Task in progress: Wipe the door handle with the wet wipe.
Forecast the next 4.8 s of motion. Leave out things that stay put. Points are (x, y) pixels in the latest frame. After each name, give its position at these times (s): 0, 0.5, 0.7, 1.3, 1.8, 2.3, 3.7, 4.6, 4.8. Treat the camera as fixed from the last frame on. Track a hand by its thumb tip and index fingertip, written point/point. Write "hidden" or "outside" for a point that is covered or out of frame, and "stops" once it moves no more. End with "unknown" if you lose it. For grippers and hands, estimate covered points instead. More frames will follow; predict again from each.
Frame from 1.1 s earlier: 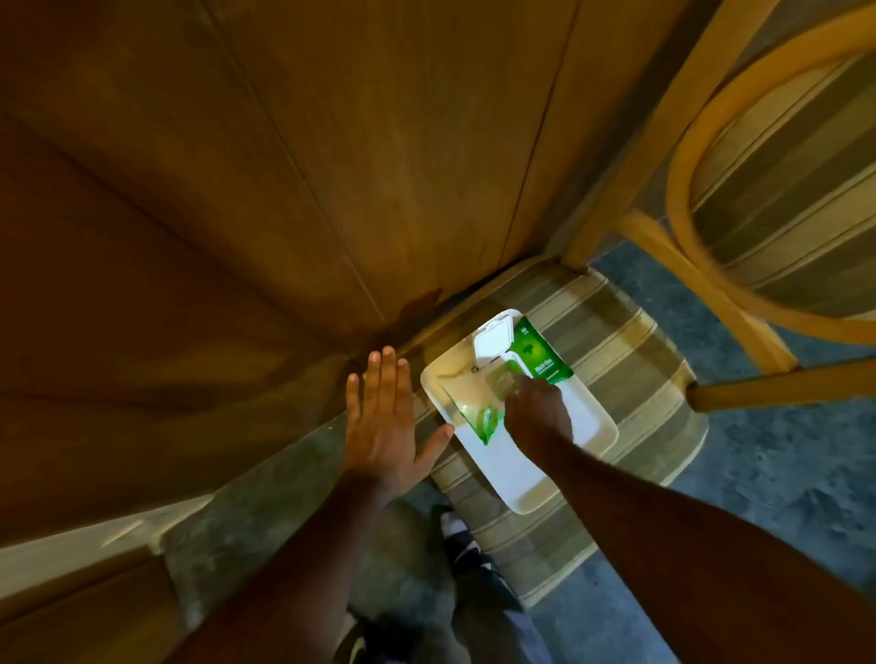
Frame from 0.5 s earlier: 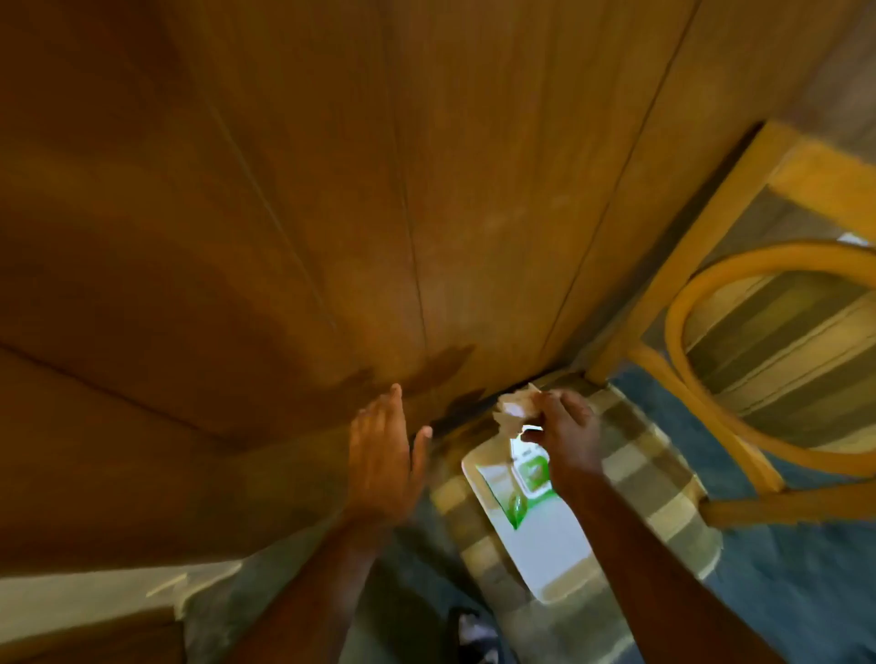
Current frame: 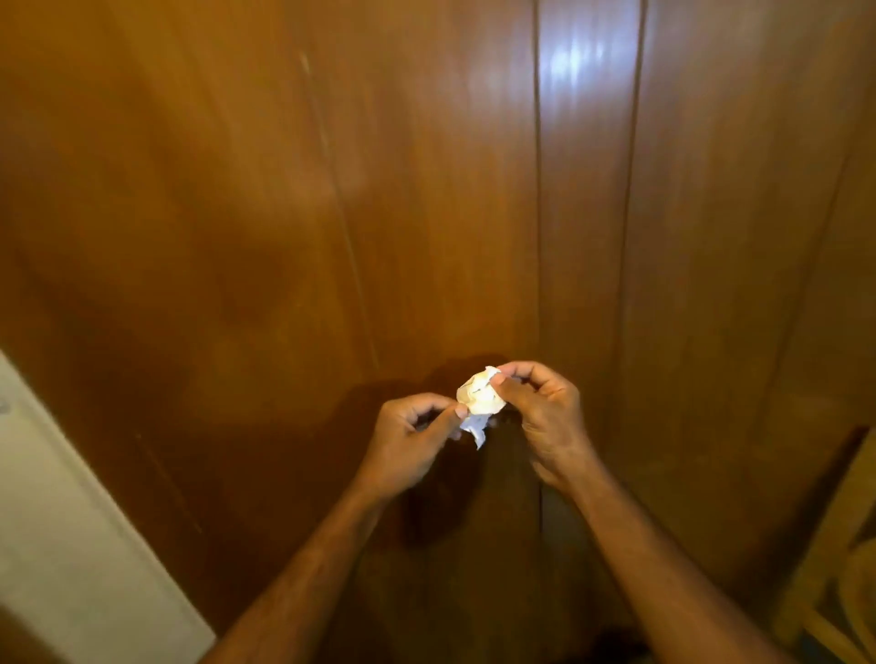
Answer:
white wet wipe: (479, 398) (409, 346) (390, 372) (278, 438) (52, 563) outside outside outside outside
left hand: (454, 406)/(463, 418) (245, 357)/(260, 353) (238, 366)/(267, 354) (137, 482)/(170, 486) outside outside outside outside outside
right hand: (493, 378)/(491, 370) (518, 318)/(512, 311) (471, 326)/(445, 349) (290, 414)/(286, 411) (79, 572)/(32, 543) outside outside outside outside

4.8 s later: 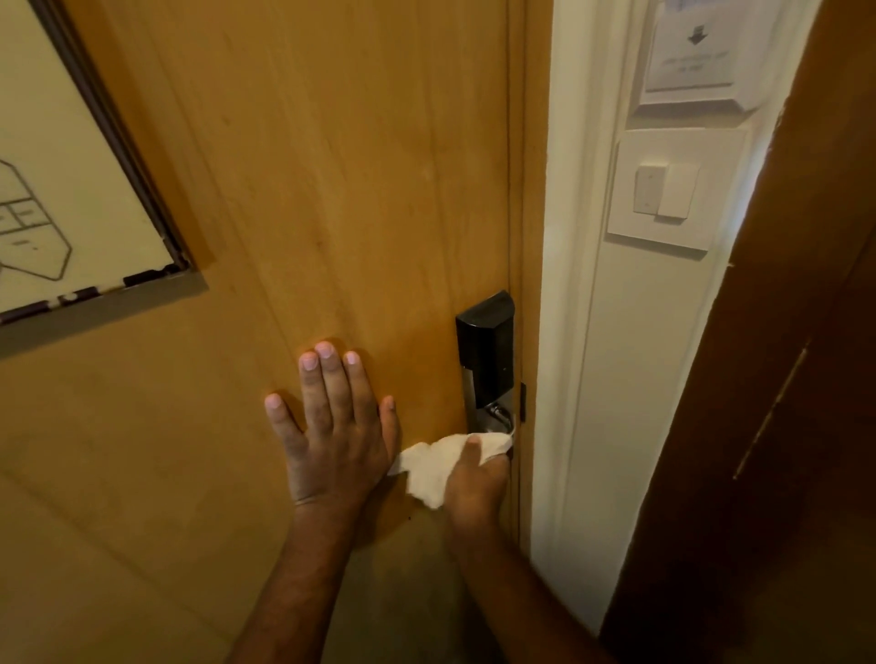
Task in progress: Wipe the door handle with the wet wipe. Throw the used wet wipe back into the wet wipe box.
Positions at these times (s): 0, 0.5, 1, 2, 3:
white wet wipe: (443, 464) (530, 425) (521, 443) outside hidden
left hand: (381, 396)/(336, 353) (382, 395)/(339, 350) (380, 402)/(342, 351) outside/(750, 584) outside
right hand: (462, 441)/(486, 450) (543, 416)/(553, 414) (530, 430)/(532, 415) outside outside

